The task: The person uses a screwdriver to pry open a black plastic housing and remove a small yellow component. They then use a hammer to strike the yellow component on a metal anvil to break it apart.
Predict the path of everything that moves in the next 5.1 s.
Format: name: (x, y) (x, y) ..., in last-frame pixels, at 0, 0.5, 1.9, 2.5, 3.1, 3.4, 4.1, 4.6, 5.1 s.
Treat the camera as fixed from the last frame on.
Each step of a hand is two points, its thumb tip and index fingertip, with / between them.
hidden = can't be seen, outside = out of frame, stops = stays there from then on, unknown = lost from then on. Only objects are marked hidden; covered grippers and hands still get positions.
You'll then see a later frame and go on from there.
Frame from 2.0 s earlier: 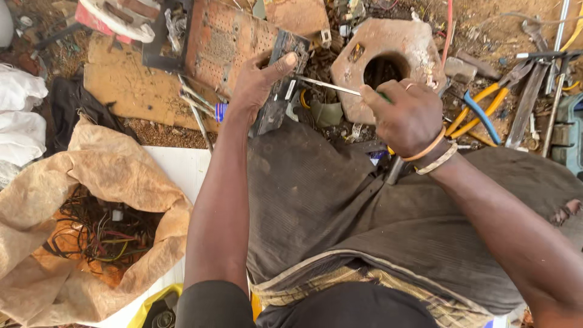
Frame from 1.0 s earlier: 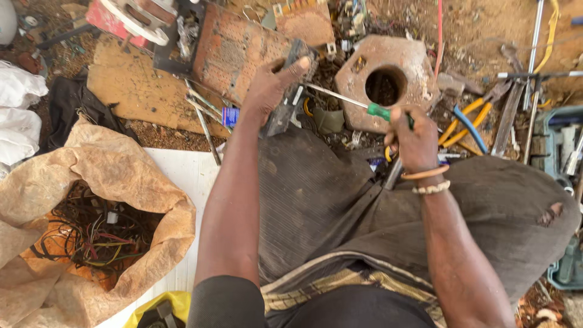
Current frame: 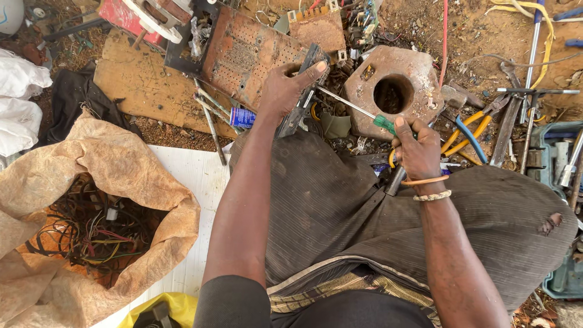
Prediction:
green-handled screwdriver: (370, 116) (370, 115) (371, 114) (414, 119) (358, 74) (359, 80) (314, 118) (379, 160) (361, 193)
rusty metal housing with black plastic ends: (251, 60) (254, 59) (253, 62) (252, 64) (253, 65) (256, 69) (264, 64) (255, 57) (253, 59)
left hand: (322, 72)/(299, 71) (323, 74)/(297, 71) (325, 75)/(300, 68) (326, 75)/(302, 63) (331, 74)/(321, 69) (337, 72)/(313, 64) (346, 55)/(334, 54) (327, 51)/(323, 47) (311, 60)/(314, 69)
right hand: (399, 120)/(393, 129) (398, 120)/(394, 129) (395, 123)/(398, 123) (391, 137)/(382, 132) (329, 91)/(336, 79) (333, 88)/(341, 81) (300, 133)/(300, 133) (375, 181)/(377, 170) (359, 207)/(368, 195)

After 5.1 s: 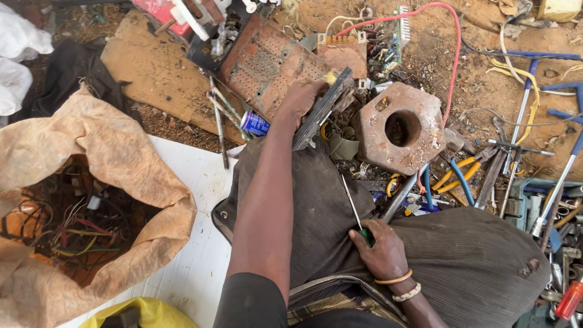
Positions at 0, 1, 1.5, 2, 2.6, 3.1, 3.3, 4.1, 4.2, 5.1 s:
green-handled screwdriver: (357, 219) (373, 187) stops
rusty metal housing with black plastic ends: (271, 71) (280, 73) (279, 73) (276, 73) (301, 81) (312, 92) (315, 94) (307, 88) (307, 87) (299, 85)
small yellow component: (330, 77) (443, 133) (450, 102) stops
left hand: (328, 83)/(328, 92) (318, 130)/(297, 101) (319, 125)/(299, 111) (317, 123)/(296, 109) (355, 121)/(338, 115) (359, 143)/(345, 112) (361, 144)/(348, 114) (348, 151)/(334, 128) (348, 148)/(334, 126) (351, 97)/(359, 96)
right hand: (353, 232)/(362, 222) (446, 137)/(457, 126) (332, 125)/(347, 99) (337, 126)/(341, 118) (384, 104)/(382, 97) (396, 111)/(392, 108) (397, 118)/(395, 121) (380, 126)/(383, 140) (374, 130)/(377, 141) (388, 120)/(393, 120)

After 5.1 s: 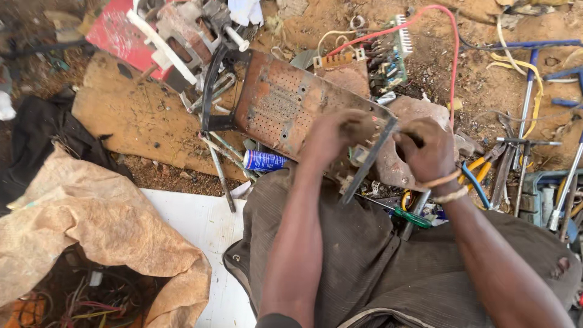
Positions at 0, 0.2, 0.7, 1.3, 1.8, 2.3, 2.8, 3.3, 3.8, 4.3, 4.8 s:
left hand: (357, 116)/(365, 113) (372, 138)/(378, 127) (369, 138)/(371, 125) (366, 133)/(366, 138) (365, 133)/(370, 126) (367, 140)/(371, 137) (365, 140)/(365, 138) (364, 135)/(363, 137) (367, 136)/(364, 141) (363, 134)/(367, 130) (365, 132)/(368, 126)
right hand: (397, 135)/(402, 133) (395, 143)/(395, 141) (395, 145)/(392, 140) (394, 152)/(389, 147) (386, 152)/(379, 150) (388, 149)/(382, 142) (393, 150)/(385, 142) (391, 150)/(384, 143) (390, 152)/(385, 146) (391, 154)/(386, 145) (387, 158)/(392, 136)

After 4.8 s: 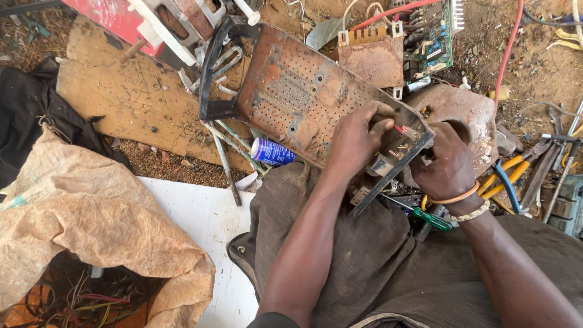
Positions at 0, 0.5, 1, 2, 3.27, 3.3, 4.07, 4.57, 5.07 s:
rusty metal housing with black plastic ends: (313, 98) (313, 99) (311, 101) (363, 125) (471, 150) (468, 149) (442, 171) (438, 147) hidden
left hand: (392, 124)/(395, 118) (391, 132)/(393, 129) (364, 98)/(349, 79) (249, 114)/(223, 108) (344, 132)/(338, 122) (343, 131)/(337, 120) (359, 161)/(354, 135) (345, 127)/(335, 119) (345, 118)/(338, 112)
right hand: (413, 155)/(423, 131) (412, 143)/(415, 130) (426, 163)/(431, 155) (422, 169)/(440, 145) (497, 246)/(481, 225) (494, 245)/(479, 224) (498, 258)/(482, 225) (470, 236)/(455, 219) outside

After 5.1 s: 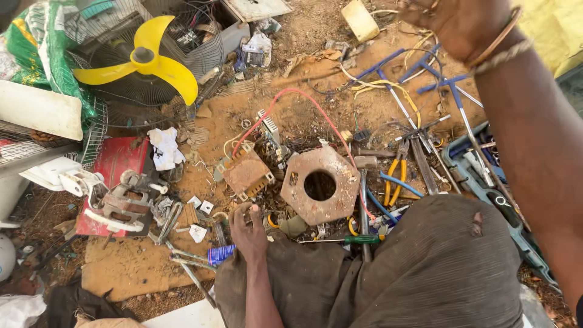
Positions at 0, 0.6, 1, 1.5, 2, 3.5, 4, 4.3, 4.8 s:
green-handled screwdriver: (343, 240) (343, 240) (343, 240) (343, 240) (343, 240) (343, 240) (343, 240) (351, 247) (371, 221)
small yellow component: (346, 136) (346, 136) (346, 136) (346, 136) (359, 134) (326, 225) (317, 209) (313, 207) (324, 209)
left hand: (254, 208)/(250, 206) (257, 210)/(253, 210) (253, 211)/(254, 217) (253, 212)/(253, 221) (254, 209)/(255, 215) (335, 230)/(321, 214) (320, 220)/(309, 205) (318, 216)/(304, 203) (331, 215)/(318, 201)
right hand: (427, 7)/(398, 5) (385, 180)/(379, 177) (379, 197)/(382, 195) (369, 160)/(363, 150) (359, 145)/(359, 134) (348, 233)/(340, 224) (367, 238)/(362, 234) (367, 252)/(354, 241) (377, 231)/(378, 224)

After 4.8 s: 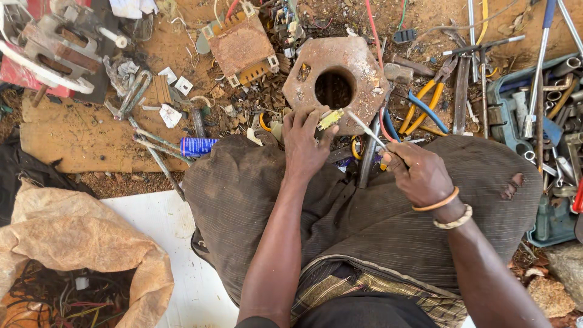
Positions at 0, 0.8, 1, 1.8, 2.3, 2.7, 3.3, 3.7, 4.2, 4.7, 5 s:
green-handled screwdriver: (383, 146) (363, 152) (364, 147) (362, 154) (361, 146) (360, 160) (355, 156) (360, 153) (353, 156) (348, 157) (351, 160)
small yellow component: (330, 119) (338, 126) (338, 124) (337, 129) stops
left hand: (335, 129)/(324, 109) (346, 137)/(330, 118) (346, 134)/(330, 117) (345, 140)/(330, 117) (347, 137)/(330, 119) (344, 142)/(330, 116) (342, 139)/(329, 116) (341, 137)/(326, 114) (342, 139)/(326, 116) (341, 139)/(324, 116) (340, 146)/(326, 114)
right hand: (385, 159)/(387, 151) (371, 171)/(364, 146) (370, 166)/(363, 141) (363, 161)/(359, 144) (365, 155)/(357, 135) (357, 161)/(354, 142) (352, 157)/(351, 137) (356, 150)/(359, 128) (350, 156)/(346, 133) (347, 149)/(348, 126) (348, 159)/(343, 138)

